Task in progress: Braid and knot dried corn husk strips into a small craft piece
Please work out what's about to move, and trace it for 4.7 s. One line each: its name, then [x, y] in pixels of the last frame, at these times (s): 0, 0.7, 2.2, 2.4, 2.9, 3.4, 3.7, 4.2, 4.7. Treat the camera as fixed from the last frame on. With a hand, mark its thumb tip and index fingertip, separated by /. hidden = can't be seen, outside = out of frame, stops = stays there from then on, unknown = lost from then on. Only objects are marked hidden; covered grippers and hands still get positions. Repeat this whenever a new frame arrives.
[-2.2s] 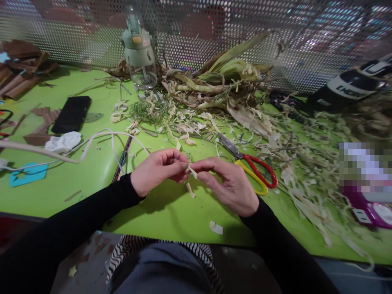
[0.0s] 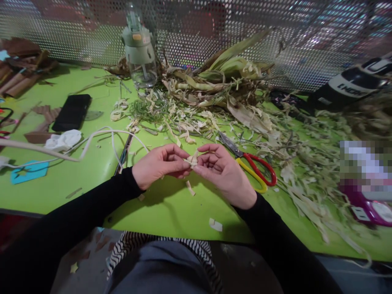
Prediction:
right hand: [194, 166]/[198, 152] [193, 166]/[193, 164] [194, 163]/[198, 156] [195, 162]/[199, 156] [191, 165]/[194, 161] [190, 164]/[193, 153] [189, 166]/[189, 154] [193, 164]/[201, 154] [197, 162]/[195, 161]

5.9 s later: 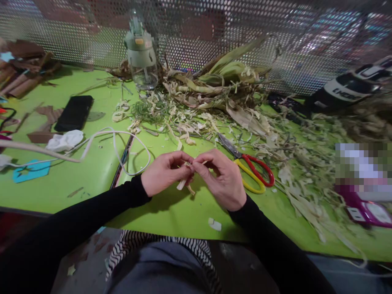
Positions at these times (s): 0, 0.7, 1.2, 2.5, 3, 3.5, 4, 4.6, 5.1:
small knotted corn husk piece: [188, 167] [197, 174] [190, 167] [193, 155] [192, 159] [194, 161] [191, 164] stops
left hand: [198, 168]/[196, 166] [199, 173]/[199, 176] [195, 165]/[193, 165] [193, 158]/[191, 153] [191, 160]/[191, 162] [194, 171]/[198, 161] [197, 169]/[197, 162] [195, 166]/[195, 164] [196, 162]/[194, 169]
right hand: [195, 163]/[194, 165] [199, 160]/[208, 177] [195, 160]/[196, 170] [194, 165]/[195, 150] [198, 166]/[192, 163] [194, 165]/[198, 160] [194, 161]/[206, 159] [198, 166]/[189, 163] [196, 163]/[189, 156]

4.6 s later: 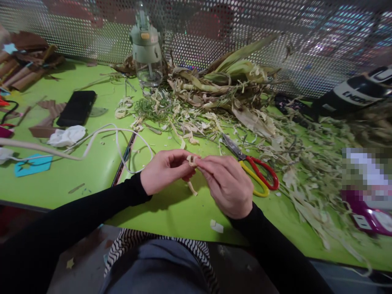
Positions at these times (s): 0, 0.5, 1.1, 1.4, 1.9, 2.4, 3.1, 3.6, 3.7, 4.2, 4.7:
small knotted corn husk piece: [192, 160] [193, 162] [196, 171] [195, 168] [201, 167] [202, 172] [199, 159] [198, 160] [198, 162] [197, 167] [199, 167]
left hand: [199, 167]/[199, 164] [199, 163]/[198, 169] [201, 167]/[200, 170] [201, 175]/[201, 167] [204, 172]/[206, 166] [204, 175]/[205, 168] [200, 160]/[193, 161] [196, 161]/[194, 163] [198, 163]/[194, 166] [199, 169]/[195, 171] [201, 171]/[194, 164]
right hand: [202, 167]/[193, 163] [200, 163]/[192, 156] [200, 165]/[201, 166] [201, 164]/[202, 165] [206, 166]/[207, 167] [206, 170]/[206, 168] [205, 162]/[208, 159] [204, 163]/[204, 162] [204, 164]/[204, 162] [206, 168]/[202, 170] [202, 169]/[204, 169]

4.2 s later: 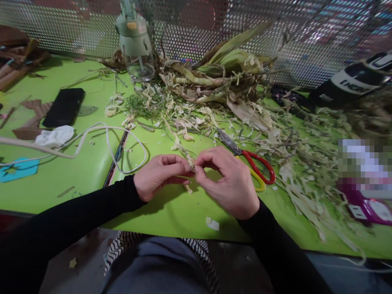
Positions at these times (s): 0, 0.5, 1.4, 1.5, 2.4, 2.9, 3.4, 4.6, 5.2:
small knotted corn husk piece: [191, 164] [193, 164] [197, 150] [200, 149] [201, 137] [195, 141] [202, 148] [198, 172] [193, 146]
left hand: [193, 166]/[188, 169] [195, 168]/[188, 161] [204, 157]/[193, 149] [201, 146]/[194, 147] [210, 142]/[200, 140] [201, 140]/[194, 139] [205, 154]/[206, 155] [203, 177]/[210, 169] [197, 141]/[197, 146]
right hand: [200, 165]/[196, 168] [196, 166]/[198, 166] [201, 157]/[200, 143] [207, 146]/[207, 145] [206, 136]/[213, 125] [202, 136]/[202, 134] [207, 143]/[213, 161] [209, 166]/[216, 187] [195, 149]/[197, 165]

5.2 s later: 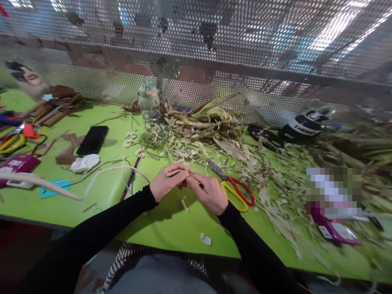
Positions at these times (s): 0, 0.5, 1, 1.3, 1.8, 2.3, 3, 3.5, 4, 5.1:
small knotted corn husk piece: [187, 173] [184, 169] [188, 177] [186, 172] [190, 179] [192, 181] [195, 189] [188, 173] [188, 176] [188, 177]
left hand: [190, 170]/[190, 173] [189, 170]/[189, 169] [186, 180]/[190, 178] [187, 174]/[189, 174] [190, 182]/[191, 181] [191, 185]/[195, 183] [193, 191]/[194, 196] [190, 172]/[191, 167] [192, 177]/[193, 176] [190, 179]/[189, 183]
right hand: [188, 176]/[190, 187] [194, 174]/[200, 180] [187, 182]/[191, 194] [187, 179]/[189, 185] [194, 181]/[206, 193] [202, 175]/[199, 188] [198, 176]/[203, 189] [187, 181]/[188, 183] [187, 185]/[195, 197] [189, 185]/[194, 198]

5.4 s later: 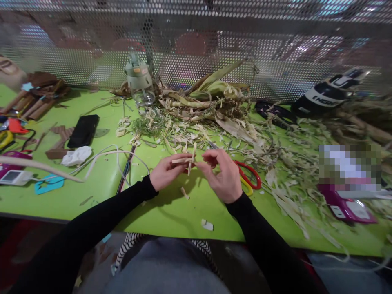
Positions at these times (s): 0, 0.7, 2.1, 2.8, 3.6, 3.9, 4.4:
small knotted corn husk piece: [191, 160] [186, 162] [188, 160] [183, 156] [183, 158] [182, 160] [186, 162]
left hand: [191, 164]/[194, 157] [191, 160]/[189, 159] [189, 165]/[188, 157] [185, 155]/[185, 152] [184, 158]/[185, 156] [187, 160]/[187, 162] [193, 169]/[192, 169]
right hand: [198, 162]/[201, 160] [191, 166]/[193, 166] [193, 161]/[194, 161] [186, 169]/[176, 168] [188, 167]/[186, 163] [188, 168]/[182, 164] [188, 166]/[191, 156]

